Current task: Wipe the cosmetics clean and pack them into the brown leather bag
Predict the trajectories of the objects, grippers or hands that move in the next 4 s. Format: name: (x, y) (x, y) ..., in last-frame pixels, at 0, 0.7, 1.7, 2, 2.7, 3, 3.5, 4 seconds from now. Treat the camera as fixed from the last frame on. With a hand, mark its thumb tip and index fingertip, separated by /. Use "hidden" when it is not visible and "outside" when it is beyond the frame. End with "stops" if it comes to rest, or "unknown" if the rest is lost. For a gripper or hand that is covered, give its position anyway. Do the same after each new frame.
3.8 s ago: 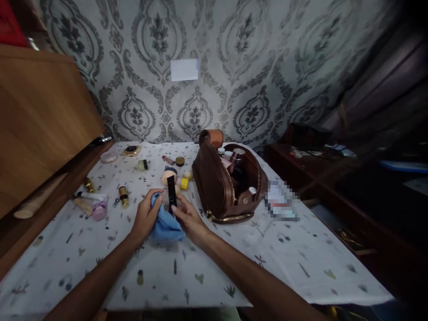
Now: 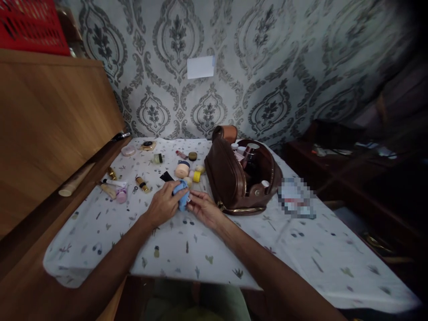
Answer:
blue cleaning cloth: (182, 193) (171, 195) (168, 200) (168, 202) (171, 192) (175, 197) (167, 200) (167, 199)
black cosmetic tube: (172, 182) (175, 183) (170, 182) (167, 184) (174, 195) (189, 202) (186, 208) (184, 197)
left hand: (175, 198)/(187, 190) (173, 183)/(175, 191) (177, 188)/(178, 188) (176, 191)/(176, 184) (179, 195)/(178, 185) (175, 198)/(181, 185) (176, 188)/(175, 188) (169, 179)/(171, 190)
right hand: (187, 195)/(185, 192) (185, 198)/(183, 190) (181, 201)/(184, 197) (183, 195)/(183, 205) (187, 191)/(182, 199) (184, 199)/(183, 191) (181, 203)/(181, 201) (179, 205)/(182, 197)

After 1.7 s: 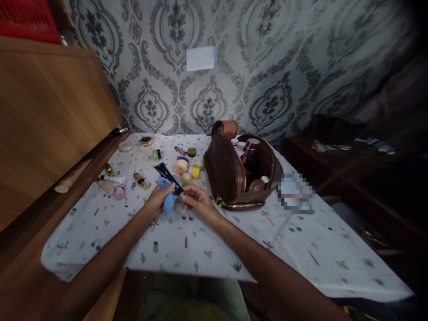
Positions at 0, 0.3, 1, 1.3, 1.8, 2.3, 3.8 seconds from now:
blue cleaning cloth: (167, 196) (167, 198) (169, 187) (174, 192) (166, 196) (165, 195) (163, 197)
black cosmetic tube: (169, 177) (165, 179) (173, 190) (188, 197) (185, 204) (183, 193) (179, 196)
left hand: (176, 183)/(177, 184) (175, 186)/(175, 180) (177, 190)/(177, 181) (174, 194)/(180, 180) (175, 184)/(174, 184) (167, 174)/(169, 186) (171, 180)/(169, 182)
right hand: (180, 196)/(183, 192) (182, 190)/(182, 201) (186, 187)/(181, 195) (183, 194)/(182, 186) (180, 198)/(180, 196) (178, 200)/(181, 192) (174, 204)/(180, 194)

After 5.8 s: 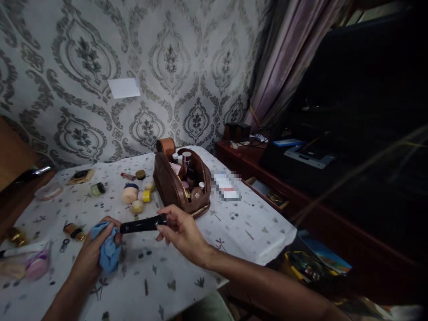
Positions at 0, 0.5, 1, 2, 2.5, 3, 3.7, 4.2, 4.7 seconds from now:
blue cleaning cloth: (108, 249) (117, 257) (119, 255) (121, 254) (121, 254) (141, 229) (155, 251) (148, 256) (147, 257)
black cosmetic tube: (142, 225) (176, 183) (189, 155) (184, 168) (185, 161) (165, 166) (164, 224) (196, 145) (186, 158)
left hand: (115, 222)/(114, 224) (131, 229)/(132, 236) (134, 228)/(134, 234) (135, 230)/(135, 236) (136, 231)/(136, 237) (143, 201)/(146, 196) (167, 242)/(170, 225) (162, 242)/(164, 243) (161, 237)/(163, 244)
right hand: (152, 229)/(155, 218) (192, 177)/(187, 165) (197, 147)/(190, 140) (182, 155)/(179, 152) (187, 148)/(184, 143) (188, 166)/(195, 161) (160, 217)/(163, 213) (208, 128)/(209, 129) (187, 145)/(185, 147)

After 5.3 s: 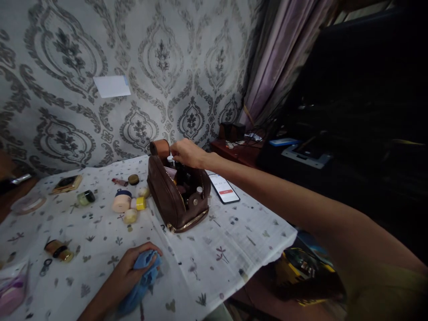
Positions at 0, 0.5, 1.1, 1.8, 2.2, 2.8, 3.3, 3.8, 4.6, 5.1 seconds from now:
blue cleaning cloth: (142, 277) (142, 278) (143, 277) (139, 274) (128, 265) (121, 254) (103, 204) (124, 192) (168, 167) (169, 177)
left hand: (158, 252)/(159, 259) (158, 253)/(159, 259) (158, 254)/(160, 259) (152, 249)/(152, 251) (143, 239)/(144, 243) (129, 233)/(131, 236) (103, 195)/(109, 182) unknown
right hand: (176, 157)/(174, 158) (177, 161)/(175, 158) (179, 166)/(179, 161) (135, 238)/(132, 241) (134, 224)/(129, 227) (131, 230)/(128, 232) (136, 231)/(129, 231) (138, 232)/(130, 229) (137, 232)/(129, 233) (136, 234)/(130, 235)

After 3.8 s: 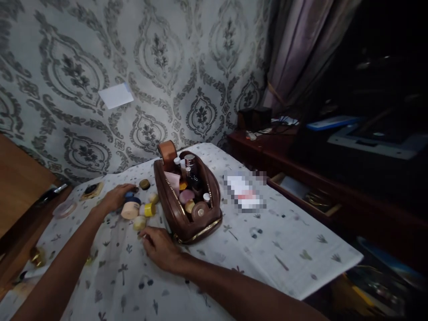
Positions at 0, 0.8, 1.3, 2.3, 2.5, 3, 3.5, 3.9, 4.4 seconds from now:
blue cleaning cloth: (129, 201) (162, 176) (168, 185) (102, 253) (103, 255) (66, 281) (82, 279) (64, 286) (72, 281)
clear packet with purple puffs: (48, 286) (48, 286) (48, 286) (48, 286) (48, 286) (58, 271) (69, 257) (70, 259) (74, 264)
right hand: (145, 241)/(137, 238) (143, 242)/(137, 241) (143, 243)/(137, 243) stops

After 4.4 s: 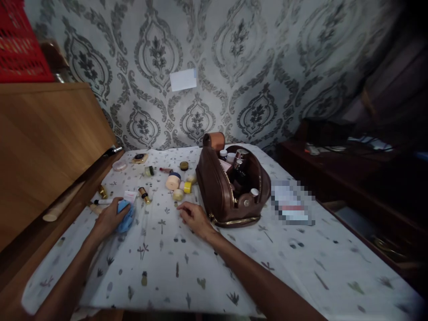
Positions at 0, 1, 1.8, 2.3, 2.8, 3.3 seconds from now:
blue cleaning cloth: (125, 217) (185, 193) (177, 205) (183, 204) (176, 210) (179, 208)
small yellow-lidded jar: (187, 187) hidden (185, 200) (187, 199) (186, 200) (188, 206)
left hand: (127, 204)/(124, 201) (190, 190)/(191, 185) (185, 186)/(182, 188) (190, 206)/(186, 192) (182, 200)/(181, 194) (184, 204)/(184, 196)
right hand: (181, 213)/(176, 212) (186, 208)/(182, 205) (182, 203)/(184, 193) (194, 192)/(185, 200) (185, 202)/(184, 200) (187, 197)/(184, 207)

